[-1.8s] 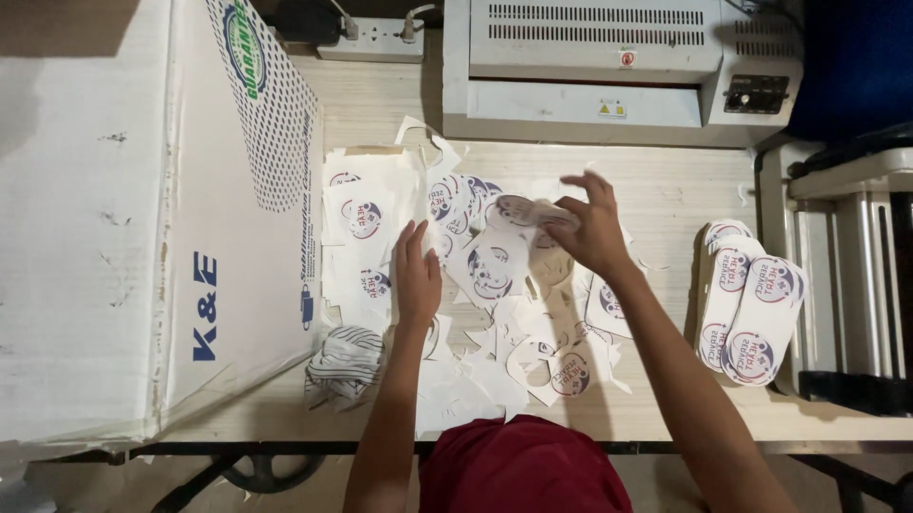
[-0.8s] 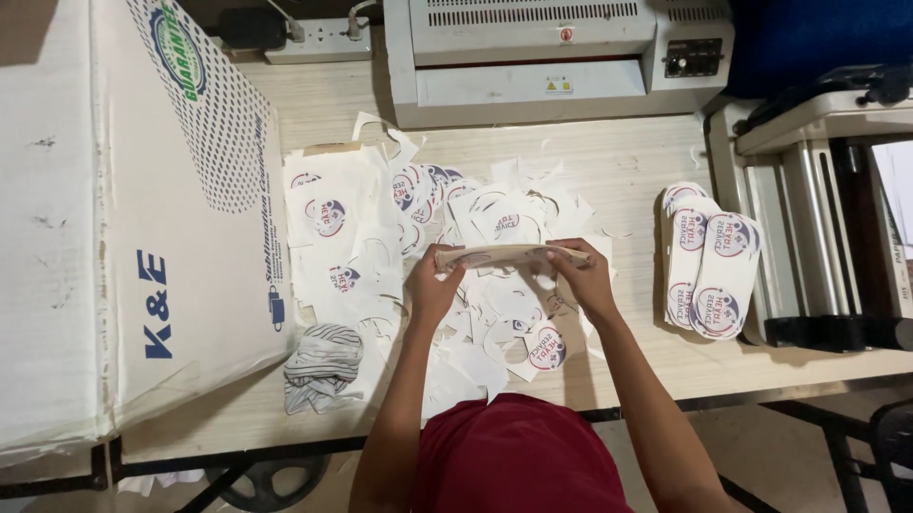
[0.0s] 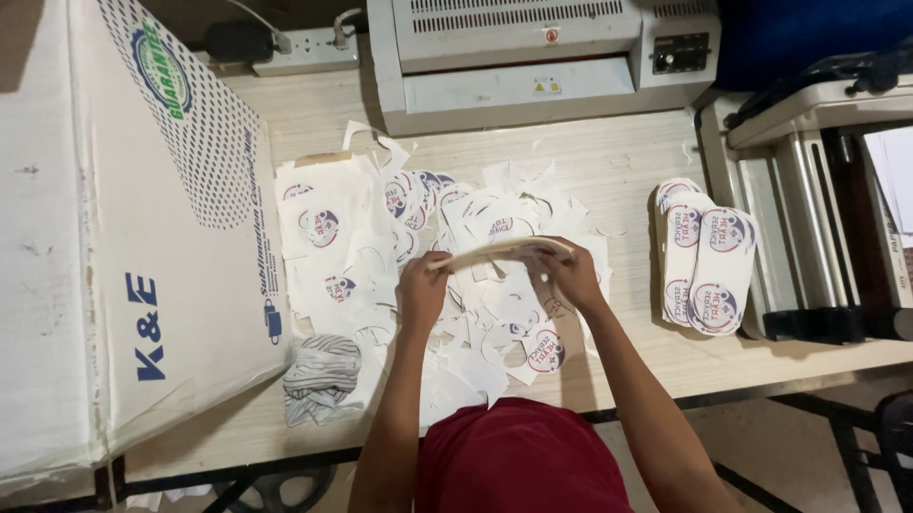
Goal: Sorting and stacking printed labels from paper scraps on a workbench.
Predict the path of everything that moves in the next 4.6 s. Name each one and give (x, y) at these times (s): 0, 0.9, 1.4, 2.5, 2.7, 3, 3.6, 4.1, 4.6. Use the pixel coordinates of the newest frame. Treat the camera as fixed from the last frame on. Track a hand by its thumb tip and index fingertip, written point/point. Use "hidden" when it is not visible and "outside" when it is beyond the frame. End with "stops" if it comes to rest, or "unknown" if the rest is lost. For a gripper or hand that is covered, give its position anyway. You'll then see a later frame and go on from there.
stack of partly trimmed printed labels: (499, 251) (727, 261) (708, 266) (701, 256) (698, 254) (696, 253) (702, 259) (705, 270) (705, 270)
square single-logo paper label: (579, 279) (579, 279) (579, 279) (579, 279) (579, 279) (579, 279) (579, 279) (579, 279) (534, 273)
left hand: (446, 269)/(444, 256) (474, 299)/(462, 277) (492, 294)/(466, 264) (479, 294)/(470, 275) (478, 293)/(470, 274) (478, 294)/(470, 275) (487, 296)/(472, 271) (507, 295)/(476, 258) (424, 342)/(382, 318)
right hand: (540, 255)/(534, 241) (712, 301)/(724, 299) (666, 287)/(761, 279) (658, 261)/(743, 221) (653, 272)/(731, 223) (659, 276)/(731, 218) (666, 291)/(728, 221) (644, 246)/(690, 217) (524, 270)/(556, 237)

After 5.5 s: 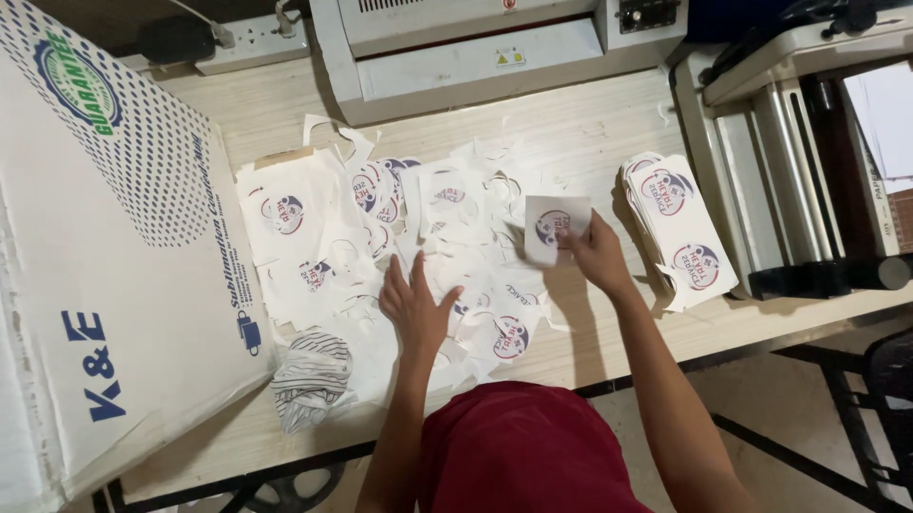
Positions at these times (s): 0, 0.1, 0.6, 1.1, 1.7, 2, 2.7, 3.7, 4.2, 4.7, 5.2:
stack of oval-cut printed labels: hidden hidden hidden hidden (475, 227) (432, 234) (444, 242) (469, 227) (537, 185) (549, 221) (550, 234)
square single-logo paper label: (556, 228) (545, 257) (466, 275) (482, 283) (493, 290) (513, 310) stops
pile of white paper scraps: (464, 271) (457, 266) (446, 258) (427, 270) (429, 295) (429, 295) (429, 295) (429, 295) (422, 256) (425, 254) (435, 254)
left hand: (462, 291)/(417, 253) (442, 279)/(403, 248) (424, 274)/(400, 243) (369, 265)/(341, 253) (468, 238)/(472, 228) (426, 243)/(432, 234) (444, 250)/(418, 229) (422, 234)/(427, 231) (463, 274)/(419, 247) (480, 280)/(438, 255) (489, 273)/(448, 231)
right hand: (559, 234)/(561, 224) (553, 255)/(552, 246) (459, 283)/(483, 266) (481, 272)/(506, 237) (503, 274)/(505, 239) (495, 281)/(505, 231) (492, 239)/(475, 228) (506, 227)/(499, 197) (565, 215)/(571, 204) (552, 251)/(554, 247) (555, 260)/(560, 254)

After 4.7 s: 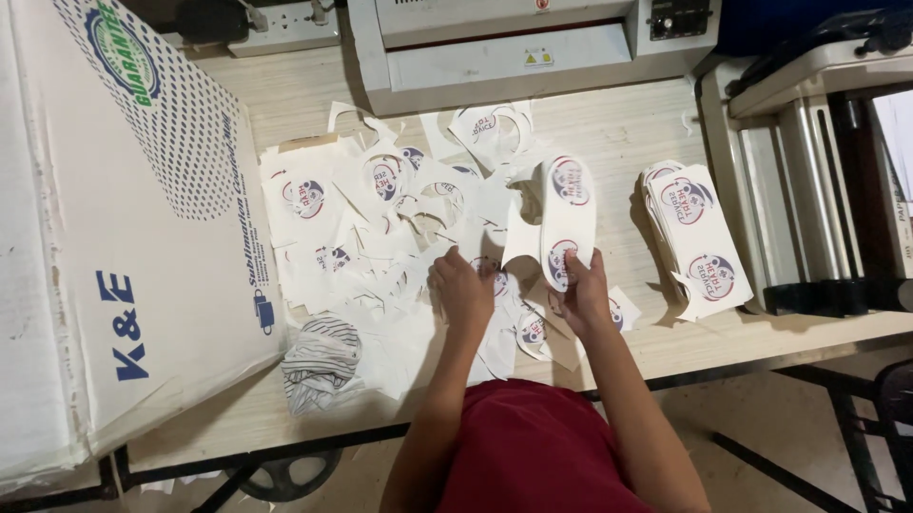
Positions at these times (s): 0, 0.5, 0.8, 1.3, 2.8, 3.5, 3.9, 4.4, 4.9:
stack of oval-cut printed labels: (568, 222) (568, 235) (588, 226) (511, 222) (417, 245) (408, 263) (421, 261) (403, 242) (452, 231)
pile of white paper scraps: (449, 242) (457, 244) (462, 238) (457, 252) (477, 246) (458, 262) (466, 276) stops
left hand: (494, 276)/(454, 249) (503, 270)/(466, 224) (488, 262)/(425, 221) (466, 249)/(470, 245) (404, 249)/(418, 242) (396, 264)/(412, 255) (407, 257)/(398, 240) (401, 244)/(360, 216) (447, 226)/(397, 205)
right hand: (569, 252)/(571, 248) (571, 261)/(576, 255) (590, 251)/(595, 247) (536, 253)/(534, 241) (480, 273)/(505, 247) (486, 262)/(511, 218) (521, 245)/(538, 207) (522, 252)/(536, 201) (478, 297)/(486, 236)

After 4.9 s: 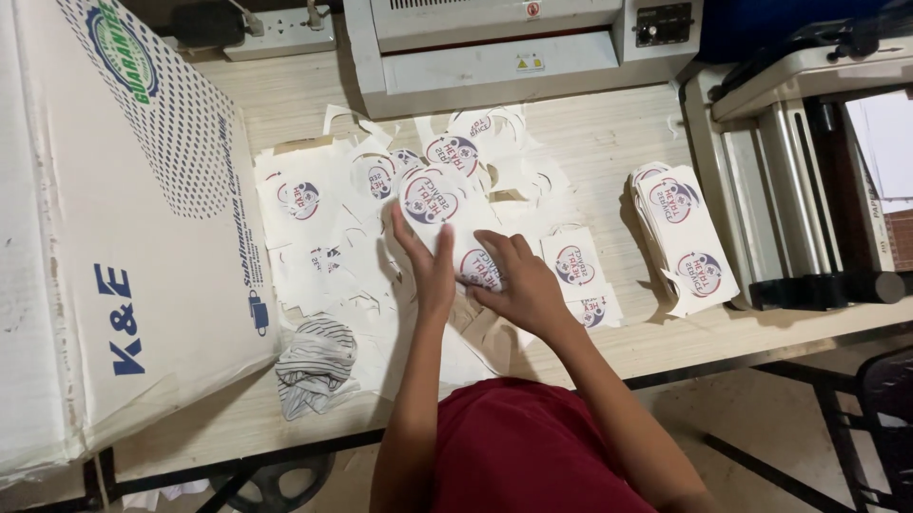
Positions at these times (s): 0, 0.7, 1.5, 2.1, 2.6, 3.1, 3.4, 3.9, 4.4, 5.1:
stack of oval-cut printed labels: (451, 231) (460, 237) (429, 243) (445, 271) (452, 251) (459, 265) (467, 261) (463, 266) (666, 210) (724, 229)
pile of white paper scraps: (492, 235) (492, 235) (494, 258) (504, 255) (487, 244) stops
left hand: (446, 226)/(396, 206) (457, 239)/(436, 210) (427, 241)/(400, 212) (442, 269)/(426, 237) (460, 258)/(446, 236) (429, 243)/(432, 231) (438, 249)/(435, 243) (444, 259)/(432, 261) (442, 249)/(443, 248) (472, 272)/(476, 277)
right hand: (477, 295)/(485, 235) (493, 176)/(491, 169) (523, 221)/(530, 212) (526, 189)/(527, 184) (471, 283)/(489, 223) (496, 280)/(474, 242) (505, 275)/(497, 256) (498, 274)/(488, 248) (679, 238)/(697, 215) (721, 248)/(756, 223)

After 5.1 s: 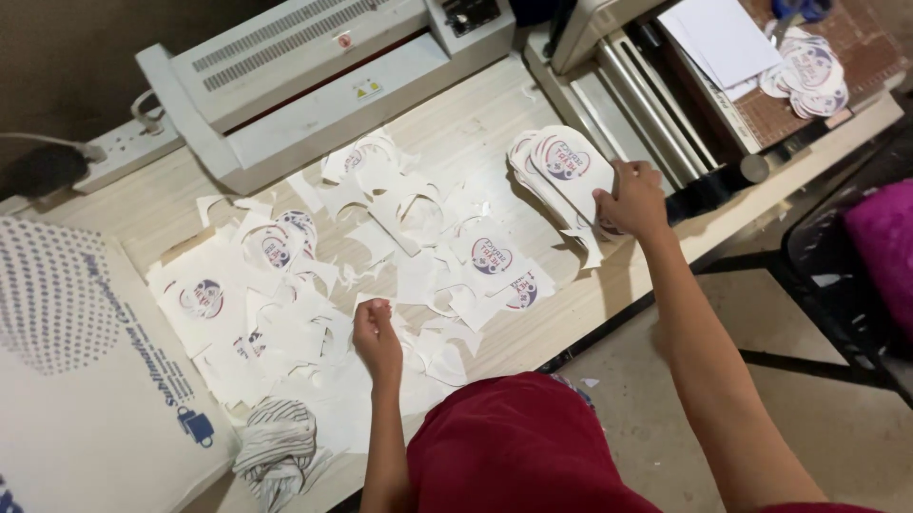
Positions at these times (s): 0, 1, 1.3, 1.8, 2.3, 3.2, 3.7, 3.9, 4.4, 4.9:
pile of white paper scraps: (399, 278) (368, 289) (372, 292) (410, 275) (406, 284) (421, 293) (426, 294) (430, 292) (401, 270) (378, 274)
left hand: (377, 303)/(386, 305) (287, 322)/(245, 311) (311, 323)/(274, 307) (373, 321)/(350, 298) (363, 321)/(341, 296) (401, 346)/(349, 321) (410, 341)/(358, 321) (409, 358)/(338, 329) (413, 339)/(335, 301) (378, 355)/(322, 315)
right hand: (595, 194)/(615, 161) (353, 194)/(348, 154) (343, 239)/(340, 199) (487, 284)/(497, 240) (449, 269)/(452, 263) (446, 222)/(439, 203) (439, 279)/(450, 227) (484, 347)/(497, 263) (445, 312)/(453, 232) (408, 291)/(429, 278)

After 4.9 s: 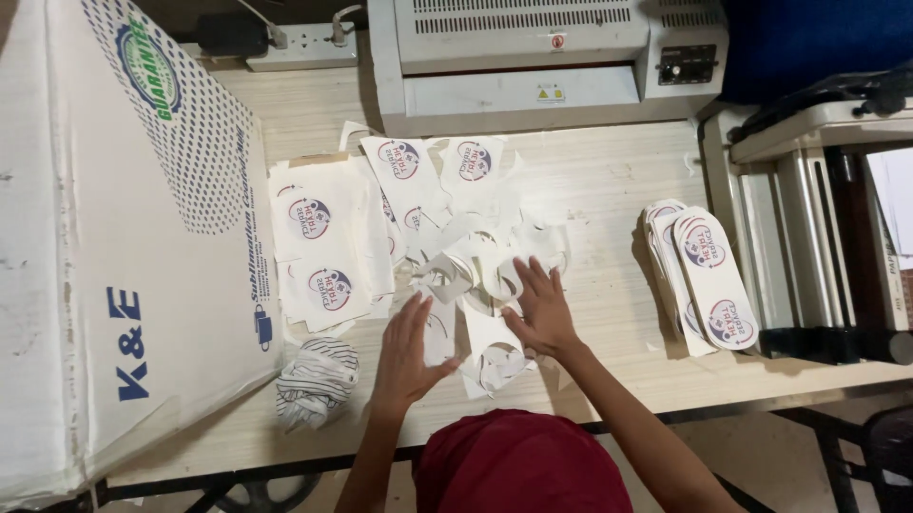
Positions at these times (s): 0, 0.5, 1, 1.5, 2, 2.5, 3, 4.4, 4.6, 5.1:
stack of rectangular printed label sheets: (322, 247) (317, 246) (385, 243) (400, 248) (402, 263) (414, 297) (446, 305) (456, 344) (463, 330) (466, 294)
pile of white paper scraps: (479, 278) (486, 294) (516, 295) (556, 281) stops
left hand: (462, 361)/(425, 299) (337, 257)/(279, 259) (411, 262)/(348, 244) (385, 241)/(346, 246) (392, 263)/(353, 263) (396, 292)/(381, 278) (434, 310)/(404, 273) (443, 318)/(424, 292) (450, 311)/(426, 278) (460, 323)/(430, 291)
right hand: (504, 309)/(526, 305) (439, 192)/(449, 154) (487, 228)/(508, 191) (427, 259)/(460, 235) (422, 263)/(451, 251) (425, 280)/(443, 270) (447, 317)/(455, 296) (487, 306)/(495, 290) (473, 314)/(487, 296) (463, 331)/(470, 302)

